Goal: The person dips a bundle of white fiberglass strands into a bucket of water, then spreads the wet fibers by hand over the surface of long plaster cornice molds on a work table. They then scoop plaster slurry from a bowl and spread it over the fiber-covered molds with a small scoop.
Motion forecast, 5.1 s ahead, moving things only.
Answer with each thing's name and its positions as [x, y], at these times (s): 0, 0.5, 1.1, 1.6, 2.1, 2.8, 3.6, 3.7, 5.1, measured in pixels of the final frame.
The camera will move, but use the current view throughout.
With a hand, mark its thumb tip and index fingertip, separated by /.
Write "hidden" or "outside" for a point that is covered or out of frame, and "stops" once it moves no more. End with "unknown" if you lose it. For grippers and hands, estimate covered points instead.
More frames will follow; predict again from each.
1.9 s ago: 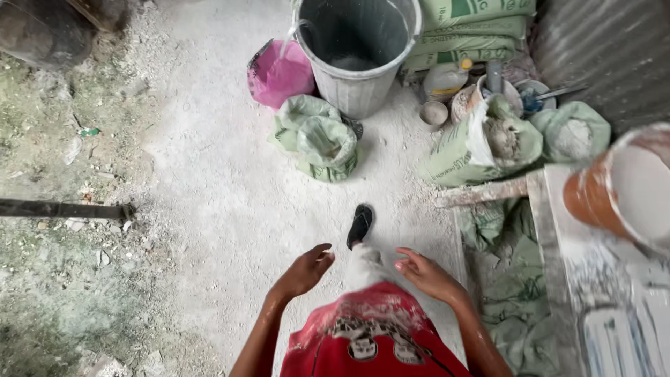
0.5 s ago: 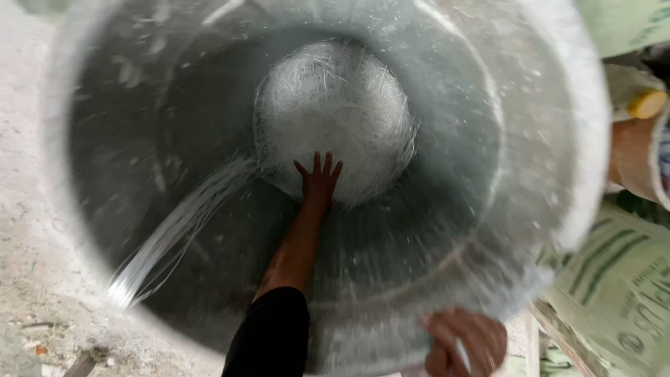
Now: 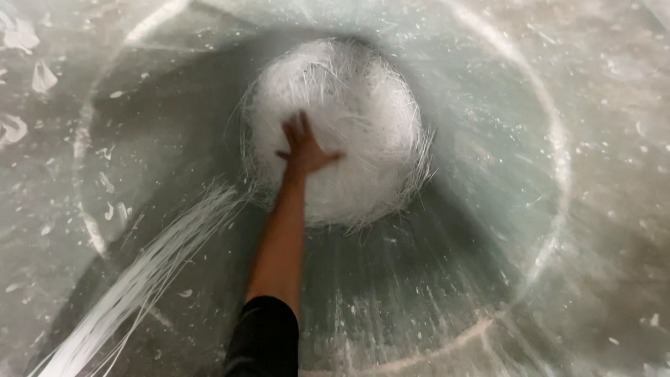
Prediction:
bundle of white fiberglass strands: [333, 136] [331, 134] [330, 152] [349, 206] [340, 250] [337, 178] [332, 130] [329, 126] hidden
left hand: [358, 151]/[301, 93] [330, 139]/[324, 134] [312, 208]/[291, 175] [315, 288]/[298, 251] [286, 300]/[295, 255] [317, 227]/[237, 161] [334, 132]/[328, 106] [316, 114]/[313, 104] unknown

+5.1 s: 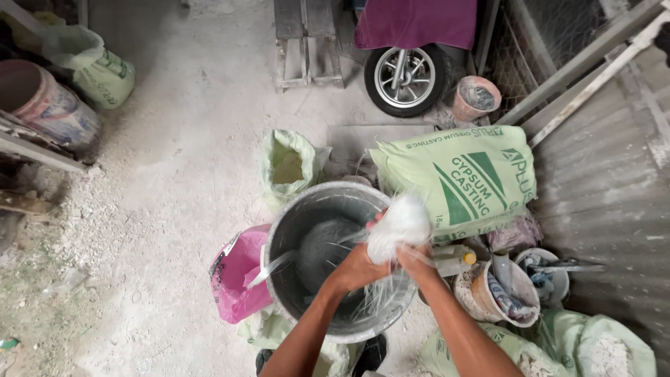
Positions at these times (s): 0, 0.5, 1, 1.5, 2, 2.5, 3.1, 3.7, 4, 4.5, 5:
bundle of white fiberglass strands: [398, 230] [485, 138] [465, 313] outside outside hidden outside outside hidden outside outside
left hand: [400, 267]/[401, 244] [362, 250]/[343, 232] outside/[455, 331] outside outside outside outside outside outside outside outside
right hand: [398, 219]/[389, 211] [478, 136]/[485, 121] [466, 300]/[463, 278] outside outside unknown

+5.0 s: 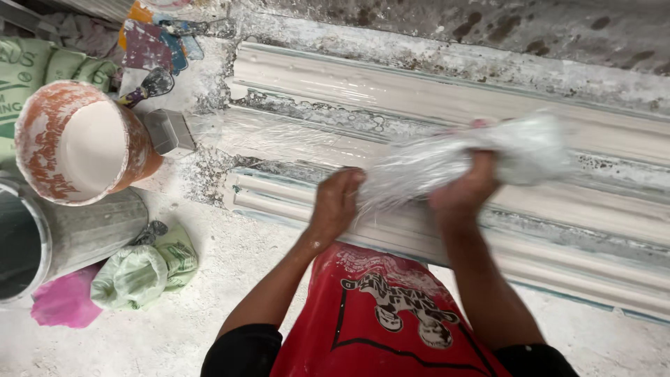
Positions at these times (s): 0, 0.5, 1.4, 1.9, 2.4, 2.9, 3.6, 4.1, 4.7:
bundle of white fiberglass strands: [476, 155] [467, 166] [627, 184] [619, 202] [615, 203] [656, 215] outside outside outside
left hand: [357, 176]/[362, 180] [364, 194]/[367, 171] [394, 180]/[391, 182] [423, 202]/[431, 204] [488, 229]/[489, 216] [575, 248]/[566, 233] [538, 226]/[541, 224] [600, 246]/[592, 242] [605, 235]/[611, 232]
right hand: [485, 141]/[480, 131] [454, 156]/[453, 146] outside [658, 206]/[647, 175] [628, 196]/[622, 180] [654, 201]/[643, 188] outside outside outside

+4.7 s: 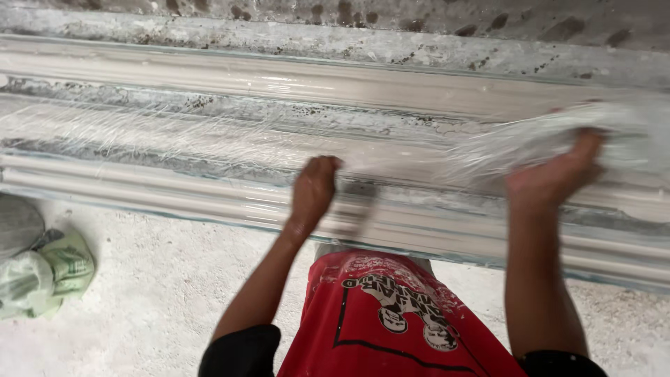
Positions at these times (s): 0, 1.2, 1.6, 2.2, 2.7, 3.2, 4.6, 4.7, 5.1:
bundle of white fiberglass strands: [571, 138] [660, 175] outside outside outside outside outside outside outside
left hand: [329, 167]/[336, 164] [373, 176]/[362, 159] [415, 177]/[412, 179] [424, 186]/[414, 192] [477, 191]/[477, 189] [537, 202]/[534, 203] outside outside outside
right hand: [590, 131]/[574, 115] outside outside outside outside outside outside outside outside

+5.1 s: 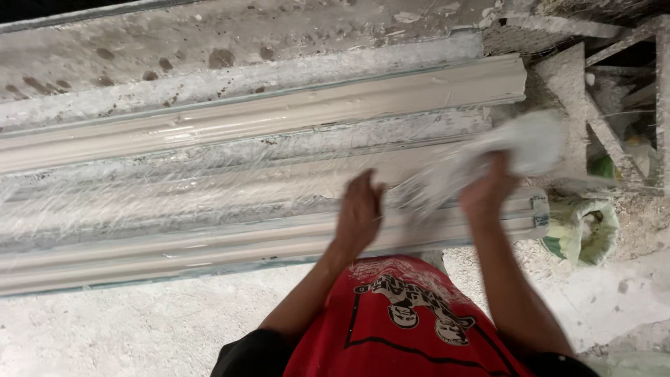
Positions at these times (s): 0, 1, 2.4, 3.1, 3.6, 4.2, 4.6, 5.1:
bundle of white fiberglass strands: [492, 155] [664, 97] [636, 146] outside outside outside [640, 95] [491, 103]
left hand: [376, 197]/[383, 187] [400, 171]/[387, 163] [556, 176]/[540, 160] [470, 167]/[460, 168] [472, 168]/[479, 153] [436, 174]/[437, 161] [379, 178]/[378, 168] [263, 187]/[261, 181]
right hand: [499, 147]/[507, 138] outside/[658, 92] [647, 140]/[629, 145] outside outside outside [667, 86]/[642, 79] [504, 96]/[486, 90]

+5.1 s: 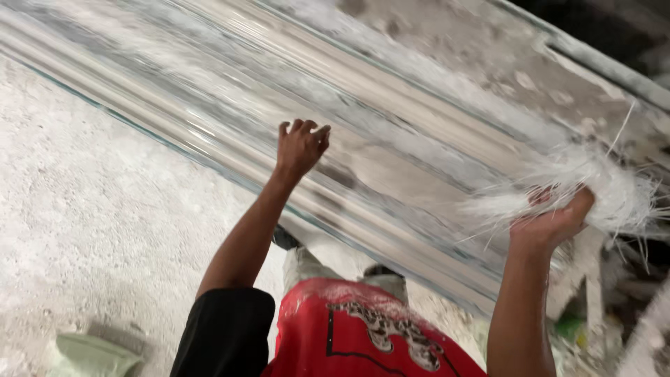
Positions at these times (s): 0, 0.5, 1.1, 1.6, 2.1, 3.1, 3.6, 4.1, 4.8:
bundle of white fiberglass strands: [571, 191] [284, 57] [56, 6] outside outside outside outside outside outside
left hand: [327, 134]/[328, 128] [67, 60]/[85, 51] outside outside outside outside outside outside outside
right hand: [587, 190]/[572, 178] [281, 44]/[279, 41] [51, 5]/outside outside outside outside outside outside outside

